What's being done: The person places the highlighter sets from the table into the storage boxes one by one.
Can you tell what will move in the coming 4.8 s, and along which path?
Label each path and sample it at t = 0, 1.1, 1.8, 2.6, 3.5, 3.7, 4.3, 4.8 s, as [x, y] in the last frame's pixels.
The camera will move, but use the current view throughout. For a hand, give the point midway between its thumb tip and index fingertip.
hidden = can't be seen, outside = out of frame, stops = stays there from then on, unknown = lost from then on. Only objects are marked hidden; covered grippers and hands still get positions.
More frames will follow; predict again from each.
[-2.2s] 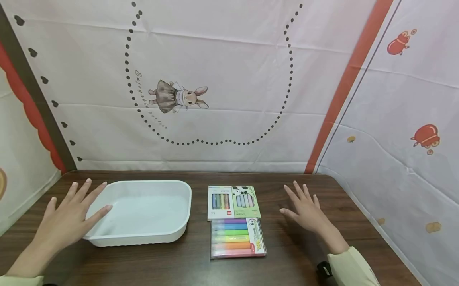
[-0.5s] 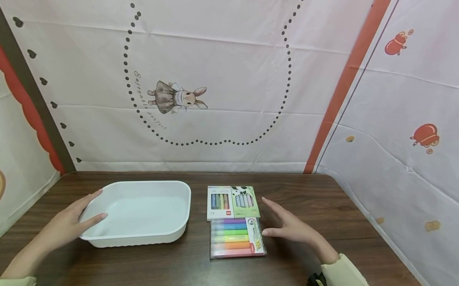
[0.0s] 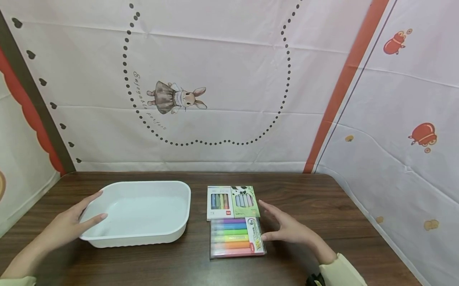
right hand: [257, 219] [255, 228] [253, 232] [253, 236] [253, 236] [253, 235] stops

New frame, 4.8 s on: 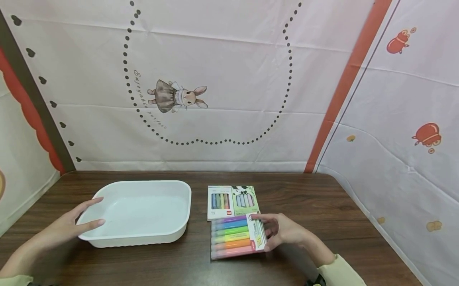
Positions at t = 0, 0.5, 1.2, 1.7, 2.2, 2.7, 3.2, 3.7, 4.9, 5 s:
clear pack of rainbow highlighters: [238, 236] [239, 236] [239, 237] [237, 235] [235, 230] [233, 226] [230, 222] [226, 219] [216, 211] [215, 210]
right hand: [254, 233] [255, 231] [256, 232] [255, 231] [253, 228] [251, 223] [248, 219] [245, 217] [235, 209] [233, 208]

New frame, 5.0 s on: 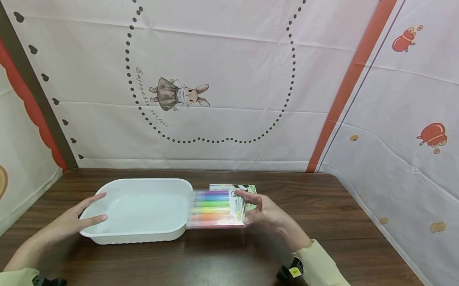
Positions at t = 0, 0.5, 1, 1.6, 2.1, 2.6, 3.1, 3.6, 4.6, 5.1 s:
clear pack of rainbow highlighters: [217, 209] [212, 207] [208, 205] [203, 203] [199, 201] [194, 201] [188, 201] [184, 202] [175, 204] [174, 204]
right hand: [235, 207] [230, 205] [227, 204] [222, 202] [219, 200] [214, 199] [207, 199] [202, 199] [193, 200] [190, 200]

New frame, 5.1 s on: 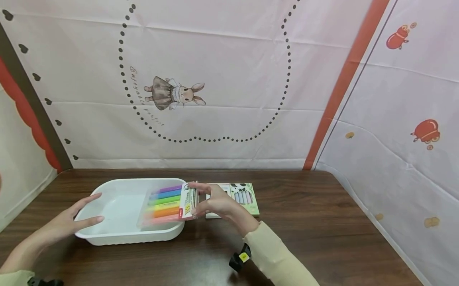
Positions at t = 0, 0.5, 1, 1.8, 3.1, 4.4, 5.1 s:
clear pack of rainbow highlighters: [170, 204] [168, 203] [163, 205] [158, 208] [148, 217] stops
right hand: [186, 200] [183, 198] [176, 200] [168, 202] [168, 204] [183, 193] [194, 189]

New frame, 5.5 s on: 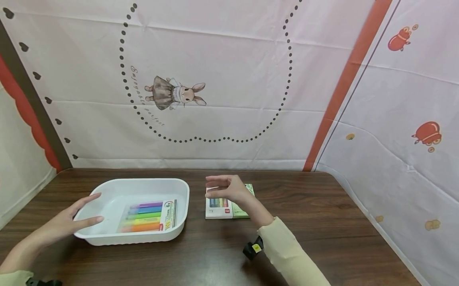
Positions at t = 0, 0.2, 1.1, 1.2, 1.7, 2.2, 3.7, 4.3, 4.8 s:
right hand: [203, 188] [208, 188] [222, 185] [224, 185] [233, 185] [241, 184] [253, 192] [254, 195] [252, 199]

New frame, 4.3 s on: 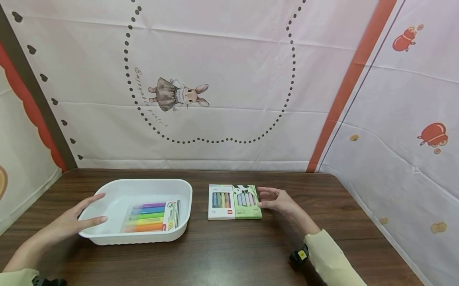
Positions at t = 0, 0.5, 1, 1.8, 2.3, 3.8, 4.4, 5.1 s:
right hand: [256, 196] [254, 200] [251, 204] [250, 212] [251, 213] [254, 205] [258, 202] [257, 199]

